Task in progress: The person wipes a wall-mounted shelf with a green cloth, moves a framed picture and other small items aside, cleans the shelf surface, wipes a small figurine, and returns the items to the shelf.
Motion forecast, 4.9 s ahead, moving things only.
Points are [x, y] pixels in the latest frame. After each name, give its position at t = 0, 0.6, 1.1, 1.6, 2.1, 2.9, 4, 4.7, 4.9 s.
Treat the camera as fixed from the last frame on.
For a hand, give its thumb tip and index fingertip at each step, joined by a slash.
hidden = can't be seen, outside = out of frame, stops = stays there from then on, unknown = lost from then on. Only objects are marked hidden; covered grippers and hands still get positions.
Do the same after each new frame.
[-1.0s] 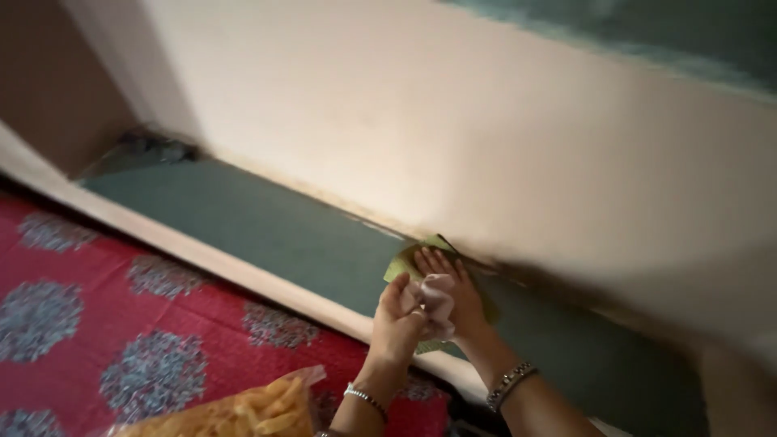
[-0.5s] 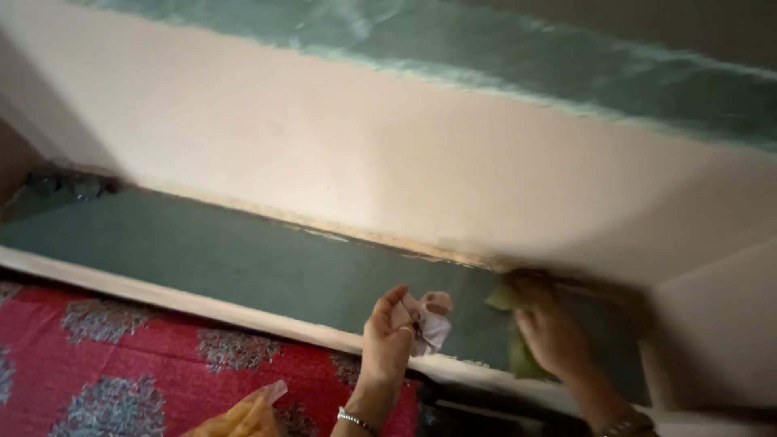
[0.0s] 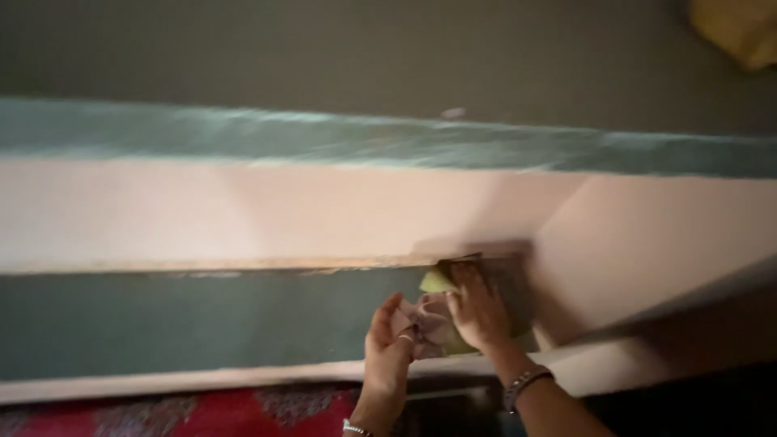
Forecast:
green cloth: [459, 301] [468, 306] [384, 308] [281, 295] [220, 313] [243, 320] [380, 301] [498, 320] [481, 320]
small pale pink fabric bow: [421, 325] [387, 299] [331, 312] [265, 320] outside hidden hidden [339, 304] [350, 309]
clear bag of yellow snacks: outside outside outside outside outside [55, 429] [97, 321] stops
left hand: [411, 338]/[402, 295] [388, 320]/[355, 283] [326, 329]/[293, 303] [237, 335]/[229, 318] outside outside [197, 336]/[162, 329] [347, 343]/[336, 315] [356, 338]/[339, 300]
right hand: [448, 290]/[460, 267] [449, 286]/[476, 272] [365, 295]/[381, 272] [258, 312]/[261, 273] [179, 327]/[187, 289] [203, 353]/[198, 324] [380, 291]/[377, 285] [481, 309]/[484, 279] [476, 318]/[490, 287]

